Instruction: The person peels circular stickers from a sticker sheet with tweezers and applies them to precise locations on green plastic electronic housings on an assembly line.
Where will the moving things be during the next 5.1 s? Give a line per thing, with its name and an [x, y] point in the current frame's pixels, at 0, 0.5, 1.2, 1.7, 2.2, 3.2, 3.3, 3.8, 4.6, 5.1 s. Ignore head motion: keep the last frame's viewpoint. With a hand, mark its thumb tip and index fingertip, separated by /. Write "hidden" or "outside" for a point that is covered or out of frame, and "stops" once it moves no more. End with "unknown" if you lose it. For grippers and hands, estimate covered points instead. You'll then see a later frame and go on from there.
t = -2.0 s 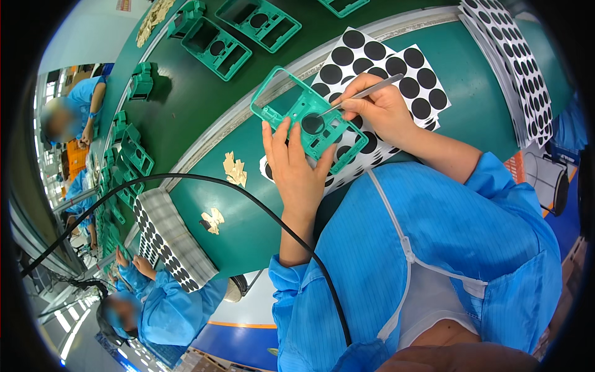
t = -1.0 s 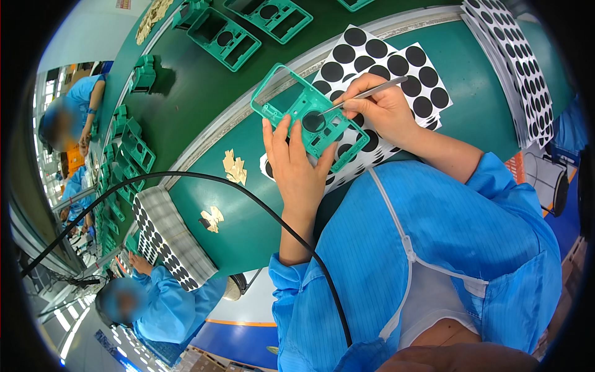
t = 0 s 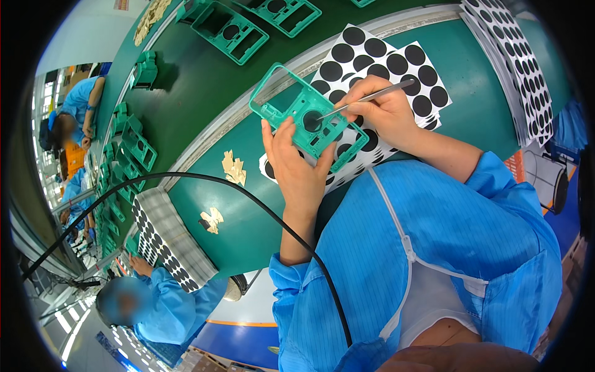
metal tweezers: [367, 98] [366, 94] [365, 95] [365, 95] [365, 97] [362, 97] [362, 97] [359, 100] [351, 102] [365, 91]
left hand: [330, 146]/[295, 122] [331, 146]/[291, 121] [330, 146]/[309, 129] [329, 145]/[313, 132] [330, 146]/[315, 132] [331, 145]/[321, 128] [330, 145]/[322, 128] [328, 147]/[322, 127] [323, 151]/[313, 127] [326, 146]/[322, 119]
right hand: [350, 105]/[346, 104] [347, 103]/[343, 101] [346, 104]/[342, 102] [346, 105]/[344, 102] [346, 108]/[342, 103] [341, 108]/[338, 107] [342, 108]/[339, 107] [341, 108]/[336, 107] [336, 112]/[336, 112] [344, 102]/[340, 100]

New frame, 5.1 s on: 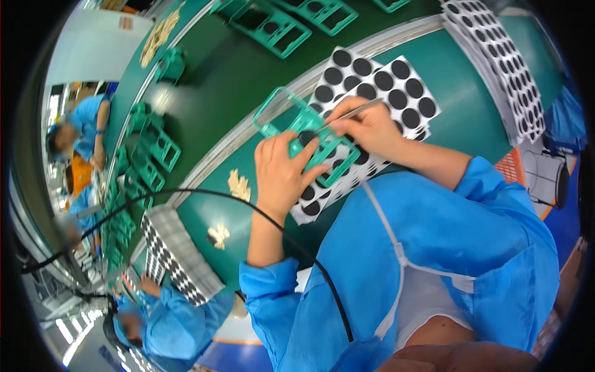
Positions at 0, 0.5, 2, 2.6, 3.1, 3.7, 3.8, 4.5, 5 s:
metal tweezers: [351, 113] [351, 117] [346, 119] [346, 118] [351, 135] [350, 140] [351, 143] [351, 162] [369, 99]
green plastic housing: [306, 135] [304, 138] [302, 139] [303, 139] [300, 140] [298, 144] [298, 144] [296, 145] [294, 138]
left hand: [321, 167]/[315, 142] [322, 171]/[316, 145] [320, 169]/[314, 146] [322, 175]/[314, 145] [324, 173]/[315, 142] [326, 170]/[315, 143] [326, 170]/[316, 143] [328, 167]/[311, 138] [289, 147]/[282, 136]
right hand: [333, 126]/[330, 124] [335, 126]/[333, 126] [330, 129]/[328, 126] [331, 130]/[327, 127] [333, 142]/[330, 134] [334, 143]/[330, 138] [334, 145]/[330, 142] [341, 152]/[332, 150] [355, 105]/[349, 99]

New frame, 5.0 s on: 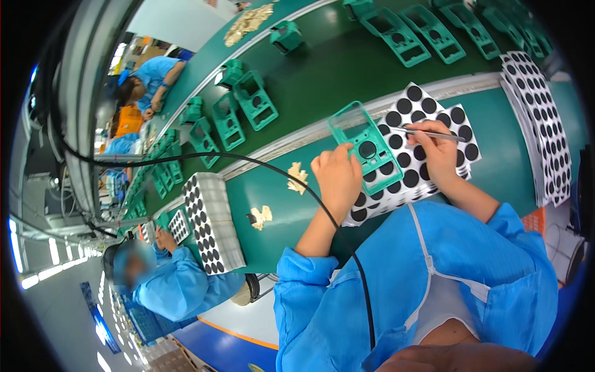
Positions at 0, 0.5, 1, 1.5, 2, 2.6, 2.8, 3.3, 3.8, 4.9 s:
metal tweezers: [430, 134] [432, 135] [428, 151] [326, 189] [268, 213] [291, 275] [295, 277] [303, 284] hidden [408, 186]
green plastic housing: [364, 147] [318, 88] stops
black round sticker: [367, 150] [319, 91] stops
bunch of beige and black paper pieces: [259, 217] [259, 217] [259, 217] [259, 217] [268, 228] [291, 282] [293, 280] [301, 285] [263, 251] [186, 154]
left hand: [353, 156]/[349, 144] [306, 111]/[294, 100] [287, 211]/[260, 204] [260, 226]/[248, 219] [276, 284]/[273, 273] [287, 278]/[283, 269] [286, 282]/[276, 273] [295, 286]/[286, 276] [253, 255]/[243, 247] [177, 165]/[177, 156]
right hand: [417, 135]/[413, 129] [419, 132]/[415, 126] [414, 142]/[407, 136] [331, 196]/[316, 195] [276, 231]/[260, 223] [293, 283]/[283, 281] [287, 278]/[276, 279] [302, 290]/[286, 288] [270, 250]/[256, 246] [405, 186]/[402, 172]

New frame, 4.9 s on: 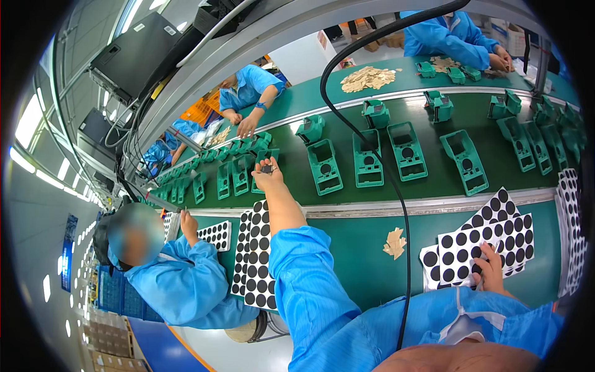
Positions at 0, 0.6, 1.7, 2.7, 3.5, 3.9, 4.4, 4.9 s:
metal tweezers: [478, 272] [489, 265] [481, 267] [486, 266] [481, 271] [481, 268] [480, 269] [522, 244]
single beige paper piece: hidden hidden [300, 176] [303, 173] [269, 163] hidden hidden hidden
left hand: [251, 173]/[257, 165] [252, 156]/[256, 152] [253, 167]/[260, 161] [305, 167]/[298, 169] [273, 154]/[274, 156] [253, 152]/[252, 150] [337, 194]/[332, 182] [452, 289]/[462, 272]
right hand: [475, 271]/[478, 259] [477, 271]/[480, 260] [476, 268]/[476, 261] [471, 274]/[471, 268] [469, 277]/[468, 271] [470, 276]/[470, 269] [470, 273]/[469, 271] [530, 241]/[515, 233]

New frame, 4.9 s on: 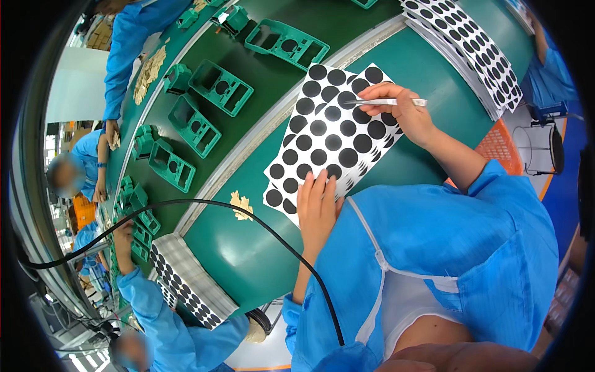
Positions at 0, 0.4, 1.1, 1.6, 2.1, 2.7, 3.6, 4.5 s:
metal tweezers: [386, 102] [389, 115] [373, 134] [380, 128] [385, 138] [356, 91] [362, 90] [337, 119]
green plastic housing: [194, 126] [194, 126] [194, 126] [194, 126] [194, 126] [205, 109] [277, 164] [296, 151]
black round sticker: hidden hidden [343, 162] [343, 162] [356, 178] [314, 123] [321, 113] [293, 152]
left hand: [339, 198]/[332, 179] [349, 188]/[337, 164] [346, 186]/[340, 161] [351, 178]/[346, 160] [352, 175]/[327, 156] [231, 122]/[216, 121] [295, 171]/[257, 159] [305, 173]/[281, 160]
right hand: [396, 93]/[367, 95] [373, 126]/[369, 122] [361, 146]/[358, 142] [370, 137]/[370, 138] [380, 145]/[383, 138] [354, 93]/[357, 91] [358, 92]/[358, 90] [327, 128]/[325, 127]

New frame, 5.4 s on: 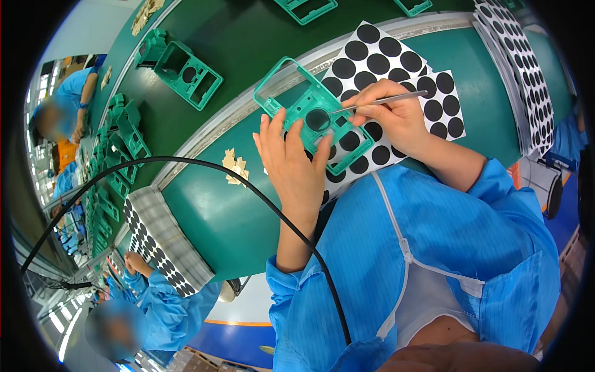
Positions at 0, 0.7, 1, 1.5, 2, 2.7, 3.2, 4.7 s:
metal tweezers: [378, 101] [377, 103] [376, 102] [376, 102] [375, 104] [373, 106] [372, 108] [358, 93]
green plastic housing: hidden [315, 116] [316, 115] [318, 114] [319, 113] [319, 114] [317, 115] [298, 89]
black round sticker: [317, 119] [316, 120] [315, 120] [315, 121] [316, 120] [316, 120] [315, 120] [309, 86]
right hand: [363, 105]/[357, 105] [362, 105]/[354, 105] [359, 106]/[352, 105] [358, 107]/[352, 109] [354, 107]/[349, 109] [355, 107]/[345, 108] [353, 111]/[348, 110] [344, 76]/[332, 62]

